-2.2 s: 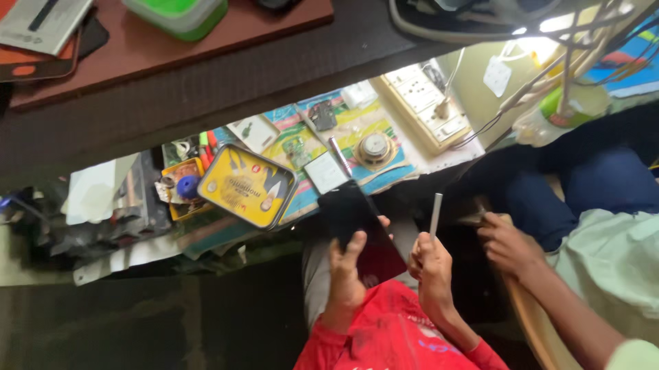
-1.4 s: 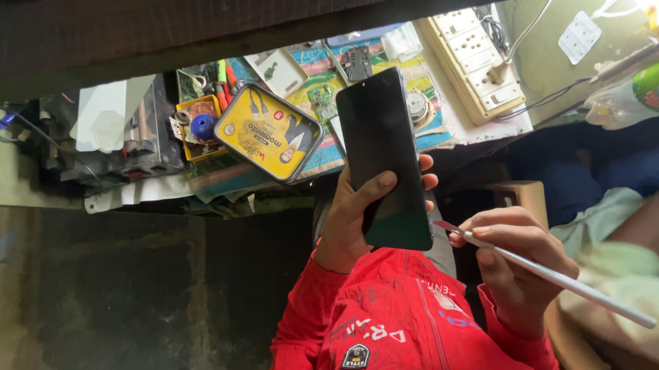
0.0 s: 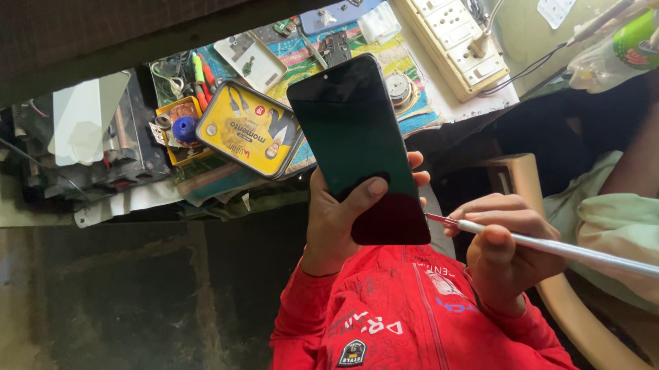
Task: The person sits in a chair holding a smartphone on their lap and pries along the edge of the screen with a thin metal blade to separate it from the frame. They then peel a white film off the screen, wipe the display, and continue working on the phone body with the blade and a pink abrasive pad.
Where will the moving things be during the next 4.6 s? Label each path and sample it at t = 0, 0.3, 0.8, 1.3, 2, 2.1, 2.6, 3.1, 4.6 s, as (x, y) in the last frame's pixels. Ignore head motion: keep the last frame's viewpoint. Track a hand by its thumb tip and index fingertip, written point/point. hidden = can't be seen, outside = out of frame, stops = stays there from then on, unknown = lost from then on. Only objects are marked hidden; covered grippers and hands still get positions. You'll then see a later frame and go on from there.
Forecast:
black smartphone: (358, 152) (362, 152) (373, 149) (383, 156) (409, 173) (412, 174) (414, 177) (408, 177) (407, 178)
silver-handled craft knife: (544, 245) (553, 251) (564, 253) (557, 199) (510, 155) (507, 158) (505, 164) (493, 165) (495, 172)
left hand: (380, 182)/(392, 147) (385, 184)/(397, 149) (395, 176)/(407, 143) (405, 183)/(412, 149) (421, 194)/(424, 165) (421, 197)/(424, 170) (424, 198)/(425, 174) (414, 197)/(416, 173) (414, 194)/(418, 173)
right hand: (501, 235)/(483, 218) (500, 236)/(486, 217) (501, 230)/(493, 210) (490, 194)/(483, 208) (460, 194)/(469, 209) (461, 199)/(463, 206) (465, 213)/(458, 203) (452, 215)/(459, 220) (457, 220)/(465, 226)

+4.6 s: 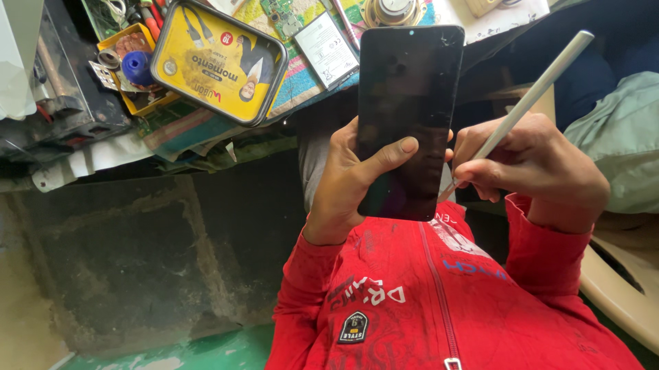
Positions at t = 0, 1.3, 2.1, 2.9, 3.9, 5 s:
black smartphone: (406, 124) (345, 74) (320, 92) (327, 91) (332, 90) (307, 88)
silver-handled craft knife: (517, 113) (529, 197) (535, 197) (520, 185) (577, 204) (554, 218)
left hand: (415, 144)/(419, 118) (362, 99)/(373, 69) (349, 122)/(350, 75) (352, 118)/(353, 73) (356, 122)/(368, 84) (339, 128)/(344, 83)
right hand: (465, 174)/(473, 181) (502, 196)/(480, 157) (485, 174)/(473, 167) (477, 172)/(464, 168) (540, 192)/(495, 175) (521, 205)/(494, 176)

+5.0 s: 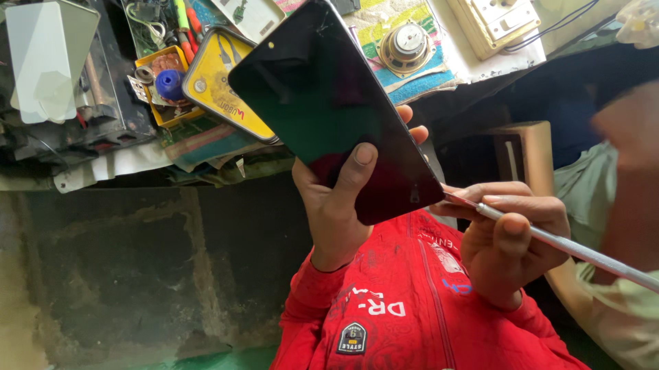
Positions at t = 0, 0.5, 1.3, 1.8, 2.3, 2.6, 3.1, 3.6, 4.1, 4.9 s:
black smartphone: (340, 116) (343, 127) (364, 118) (347, 115) (354, 117) (358, 114) (362, 115) (369, 117) stops
silver-handled craft knife: (552, 239) (566, 248) (549, 211) (544, 215) (521, 216) (519, 216) (511, 220) (505, 214) (505, 211) (508, 209)
left hand: (366, 151)/(370, 113) (380, 162)/(380, 121) (388, 148)/(398, 115) (355, 133)/(365, 102) (364, 130)/(373, 100) (367, 123)/(373, 94) (371, 124)/(382, 97) (374, 122)/(387, 97) stops
right hand: (522, 227)/(498, 201) (517, 224)/(507, 192) (514, 206)/(478, 200) (500, 205)/(472, 199) (476, 204)/(456, 192) (478, 198)/(454, 201) (465, 201)/(448, 204) (463, 199)/(444, 204) (467, 198)/(445, 201) (461, 196)/(447, 206)

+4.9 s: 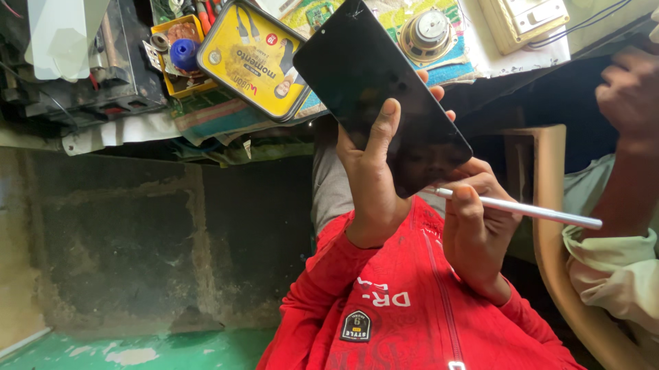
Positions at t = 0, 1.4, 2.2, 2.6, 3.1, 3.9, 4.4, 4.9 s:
black smartphone: (382, 100) (396, 242) (406, 254) (407, 253) (399, 252) (414, 203) (411, 204) (408, 202)
silver-handled craft knife: (513, 207) (521, 219) (539, 267) (546, 277) (541, 269) (525, 125) (558, 114) (535, 176)
left hand: (389, 103)/(397, 78) (437, 236)/(424, 221) (446, 250)/(428, 233) (447, 248)/(427, 234) (438, 236)/(424, 232) (399, 152)/(419, 150) (403, 165)/(409, 156) (399, 164)/(403, 154)
right hand: (467, 189)/(451, 199) (471, 240)/(462, 246) (492, 270)/(490, 287) (495, 272)/(480, 287) (481, 268)/(465, 272) (495, 130)/(468, 143) (560, 114)/(518, 120) (486, 172)/(468, 165)

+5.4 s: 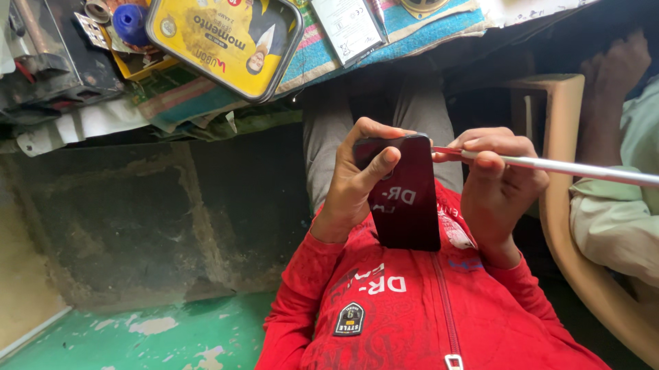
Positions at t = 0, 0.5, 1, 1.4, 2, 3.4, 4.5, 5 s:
black smartphone: (401, 193) (403, 195) (414, 198) (414, 196) (416, 196) (400, 187) (410, 189) (399, 211)
silver-handled craft knife: (546, 165) (537, 195) (561, 209) (536, 241) (540, 190) (544, 197) (550, 212) (456, 113)
left hand: (394, 151)/(394, 138) (396, 155)/(395, 143) (411, 161)/(411, 150) (386, 156)/(397, 141) (385, 156)/(398, 143) (420, 210)/(415, 175) (430, 203)/(429, 178) (419, 190)/(420, 168)
right hand: (491, 162)/(470, 150) (478, 179)/(466, 157) (520, 204)/(500, 169) (471, 213)/(466, 186) (495, 196)/(472, 175) (553, 223)/(530, 181) (497, 215)/(497, 183) (440, 178)/(442, 170)

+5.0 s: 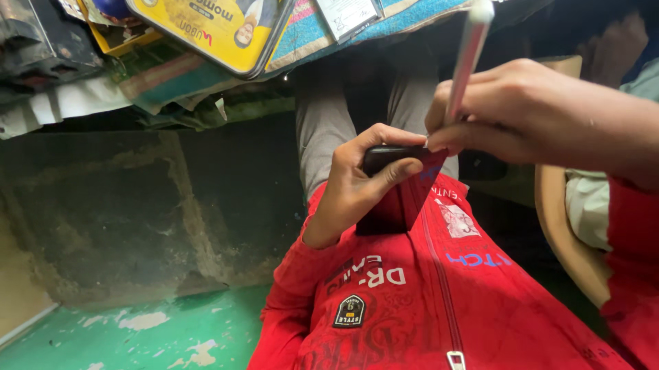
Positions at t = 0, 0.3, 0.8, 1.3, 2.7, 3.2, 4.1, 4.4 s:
black smartphone: (397, 189) (399, 196) (403, 197) (395, 196) (394, 196) (389, 194) (382, 191) (384, 189)
silver-handled craft knife: (461, 77) (465, 76) (475, 79) (479, 79) (535, 92) (521, 100) (491, 131) (491, 136)
left hand: (419, 165)/(420, 142) (415, 165)/(417, 146) (419, 169)/(423, 152) (411, 169)/(415, 151) (409, 167)/(414, 149) (403, 158)/(408, 146) (393, 152)/(399, 141) (395, 150)/(400, 139)
right hand: (443, 150)/(444, 142) (444, 142)/(442, 147) (455, 135)/(459, 147) (454, 137)/(453, 149) (470, 134)/(459, 151) (463, 129)/(450, 146) (439, 147)/(429, 163) (439, 152)/(430, 167)

